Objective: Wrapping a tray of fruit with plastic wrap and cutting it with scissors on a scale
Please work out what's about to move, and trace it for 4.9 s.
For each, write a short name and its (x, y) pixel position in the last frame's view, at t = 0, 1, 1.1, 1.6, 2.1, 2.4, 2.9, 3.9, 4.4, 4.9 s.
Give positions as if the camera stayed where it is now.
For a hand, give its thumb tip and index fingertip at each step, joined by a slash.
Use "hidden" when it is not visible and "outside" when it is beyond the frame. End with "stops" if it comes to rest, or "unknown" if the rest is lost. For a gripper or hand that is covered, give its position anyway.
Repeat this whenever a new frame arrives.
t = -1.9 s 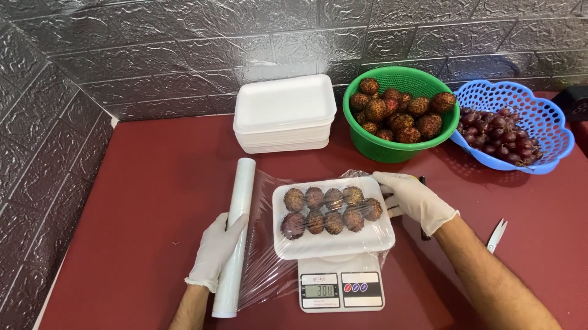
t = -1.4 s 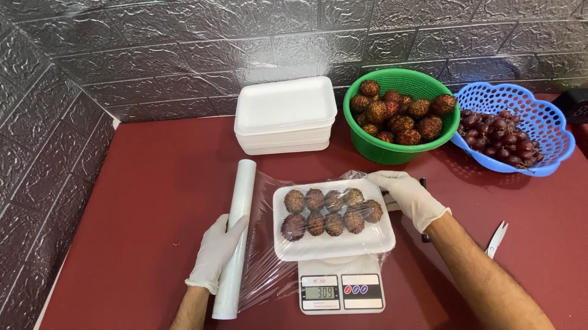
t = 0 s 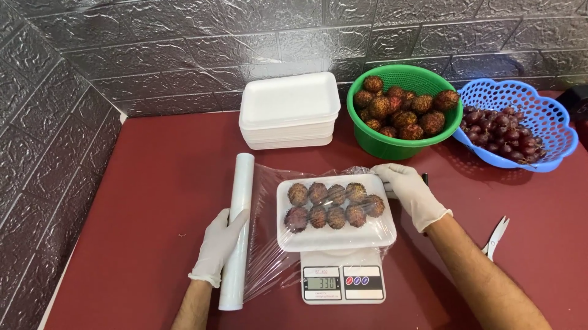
left hand: (252, 210)/(235, 211) (256, 211)/(236, 212) (256, 210)/(234, 211) (255, 206)/(241, 208) (248, 212)/(246, 218) (245, 207)/(245, 215) (244, 212)/(245, 215) (249, 211)/(250, 218) (250, 212)/(249, 222) (249, 213)/(246, 224)
right hand: (371, 169)/(367, 170) (387, 219)/(389, 199) (388, 217)/(393, 198) (401, 215)/(407, 202) (400, 212)/(409, 203) (400, 212)/(408, 203) (400, 212)/(407, 203) (432, 222)/(428, 216) (469, 270)/(475, 260) (463, 266)/(464, 270)

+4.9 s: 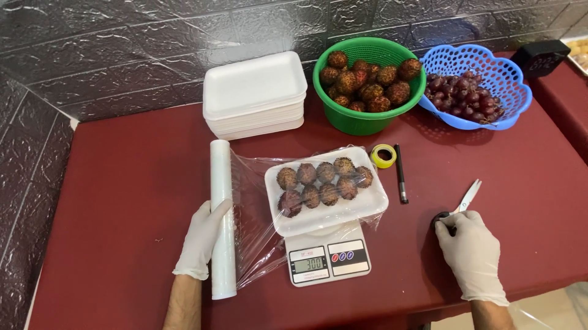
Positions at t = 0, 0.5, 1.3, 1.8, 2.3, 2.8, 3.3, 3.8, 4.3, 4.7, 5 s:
black-handled scissors: (458, 212) (453, 210) (450, 205) (404, 245) (301, 302) (260, 322) (244, 324) stops
left hand: (229, 203)/(227, 214) (231, 202)/(227, 215) (229, 202)/(224, 218) (230, 204)/(230, 214) (228, 200)/(229, 211) (225, 201)/(220, 216) (225, 201)/(217, 218) stops
right hand: (441, 225)/(443, 228) (450, 232)/(457, 206) (447, 231)/(450, 206) (394, 268)/(395, 234) outside/(298, 321) outside outside outside outside outside outside

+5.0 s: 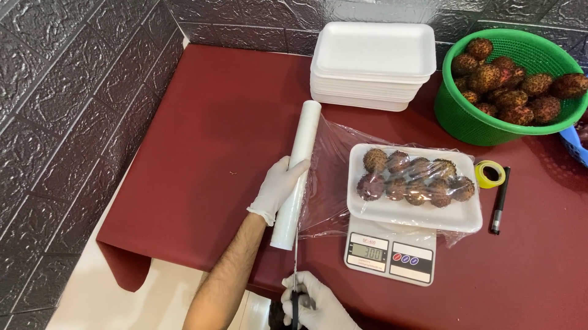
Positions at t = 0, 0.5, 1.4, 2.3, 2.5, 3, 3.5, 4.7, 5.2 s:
black-handled scissors: (295, 280) (296, 275) (298, 264) (301, 250) (302, 241) (302, 240) (304, 233) (305, 228) (307, 224)
right hand: (284, 304)/(283, 288) (292, 298)/(284, 282) (286, 287)/(286, 270) (292, 267)/(292, 258) (292, 258)/(292, 251) (292, 259)/(292, 248) (294, 250)/(294, 241) (294, 243)/(294, 236) (297, 241)/(296, 230)

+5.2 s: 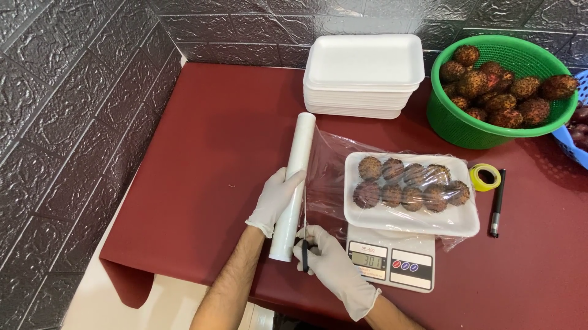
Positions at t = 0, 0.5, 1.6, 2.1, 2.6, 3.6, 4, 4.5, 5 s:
black-handled scissors: (305, 232) (305, 222) (306, 208) (305, 207) (306, 198) (307, 190) (306, 183) (307, 180) (308, 174)
right hand: (296, 249)/(295, 239) (295, 234)/(295, 229) (296, 220)/(295, 217) (295, 220)/(296, 216) (295, 209)/(298, 206) (294, 202)/(297, 198) (293, 192)/(297, 189) (292, 191)/(295, 185) (291, 178)/(291, 176)

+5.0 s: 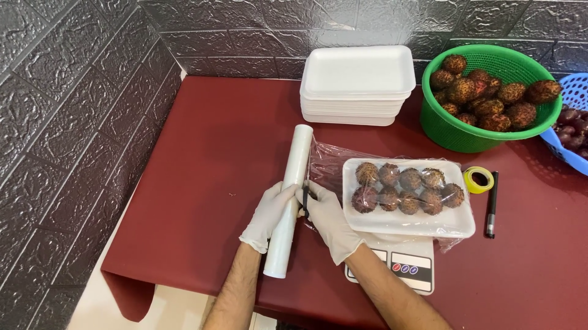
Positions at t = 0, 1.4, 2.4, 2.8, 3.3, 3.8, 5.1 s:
left hand: (302, 186)/(303, 196) (300, 187)/(300, 193) (301, 188)/(301, 193) (301, 188)/(300, 192) (301, 186)/(300, 191) (300, 189)/(298, 193) (297, 185)/(291, 187)

